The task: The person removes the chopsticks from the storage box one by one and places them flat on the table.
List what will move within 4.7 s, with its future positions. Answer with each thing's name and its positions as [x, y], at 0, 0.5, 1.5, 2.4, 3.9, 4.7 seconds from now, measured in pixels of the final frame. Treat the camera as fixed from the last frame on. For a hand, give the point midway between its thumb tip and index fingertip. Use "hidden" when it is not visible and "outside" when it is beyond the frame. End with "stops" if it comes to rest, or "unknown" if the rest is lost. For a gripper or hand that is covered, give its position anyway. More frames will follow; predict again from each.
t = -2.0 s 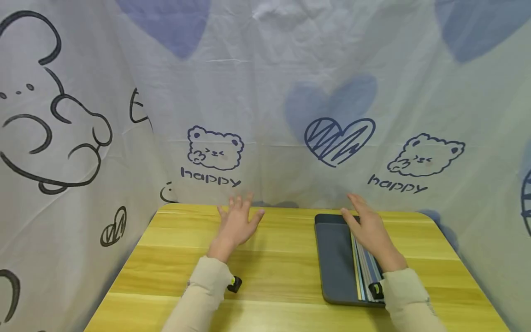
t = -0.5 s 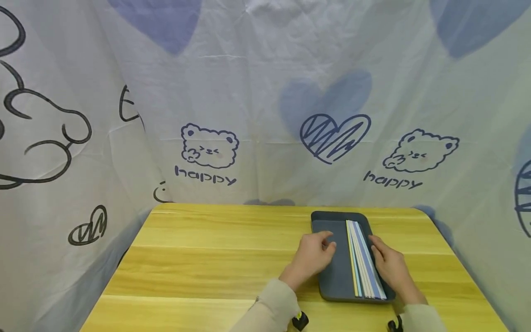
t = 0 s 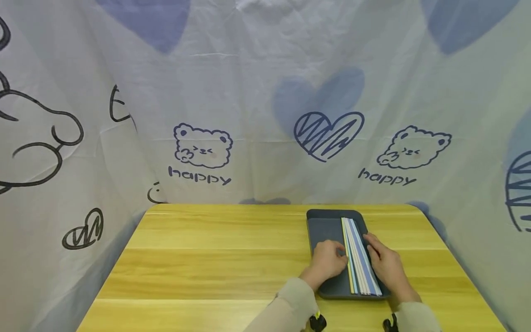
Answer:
yellow chopstick: [347, 254] [347, 254] [343, 253] [338, 245] [284, 248] [285, 248]
left hand: [339, 248] [342, 255] [339, 259] [334, 253] [282, 252] [283, 253]

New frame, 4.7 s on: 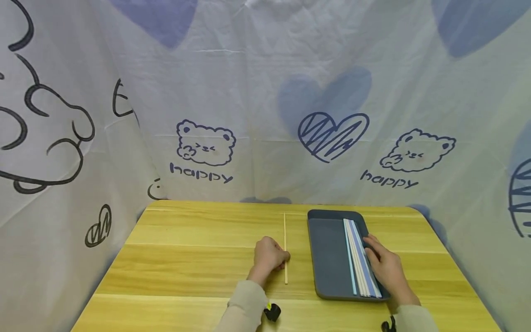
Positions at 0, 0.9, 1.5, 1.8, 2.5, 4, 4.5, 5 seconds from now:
light blue chopstick: [349, 255] [349, 255] [349, 255] [349, 255] [349, 253] [337, 242] [307, 234] [287, 235]
left hand: [283, 253] [332, 244] [342, 258] [344, 261] [344, 262] [334, 252] [305, 243] [286, 245]

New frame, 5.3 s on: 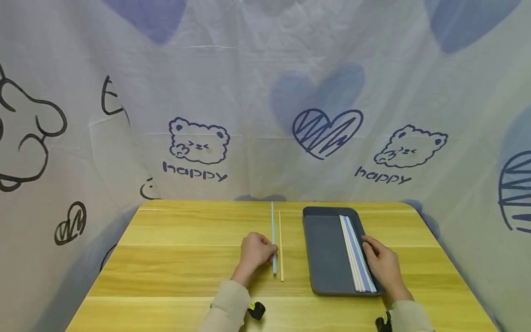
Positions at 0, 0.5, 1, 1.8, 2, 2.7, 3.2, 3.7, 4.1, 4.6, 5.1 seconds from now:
left hand: [272, 246] [268, 251] [271, 249] [323, 241] [332, 247] [344, 256] [345, 260] [347, 263] [347, 263] [347, 263] [344, 260]

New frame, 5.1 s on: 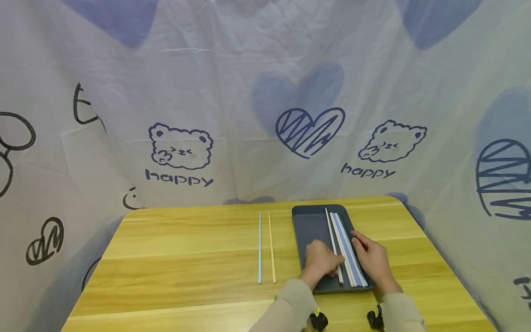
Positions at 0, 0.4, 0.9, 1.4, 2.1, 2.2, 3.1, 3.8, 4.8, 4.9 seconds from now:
pale pink chopstick: [333, 243] [329, 236] [318, 227] [299, 224] [264, 230] [261, 232] [248, 247] stops
left hand: [334, 257] [329, 246] [317, 236] [298, 232] [262, 237] [260, 239] [247, 252] [248, 255] [277, 235] [285, 234]

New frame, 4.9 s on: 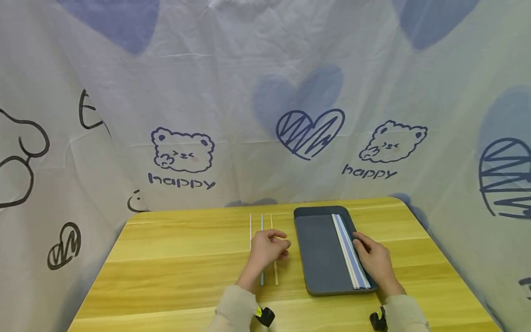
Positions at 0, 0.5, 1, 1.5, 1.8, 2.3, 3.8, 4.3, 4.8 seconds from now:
pale pink chopstick: [343, 250] [343, 250] [343, 250] [343, 250] [343, 250] [343, 250] [335, 243] [319, 233] [292, 229]
left hand: [287, 236] [322, 240] [332, 246] [339, 251] [341, 255] [341, 256] [337, 254] [318, 241] [292, 237]

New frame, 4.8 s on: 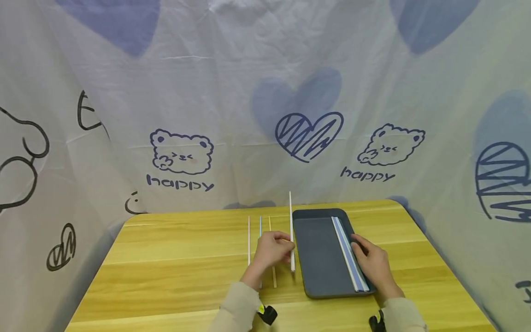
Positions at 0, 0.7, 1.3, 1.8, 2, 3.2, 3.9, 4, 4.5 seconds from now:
pale pink chopstick: [291, 231] [253, 234] [232, 245] [230, 252] stops
left hand: [290, 239] [254, 242] [233, 252] [231, 258] [231, 258] [249, 243] [307, 238] [315, 238] [327, 246]

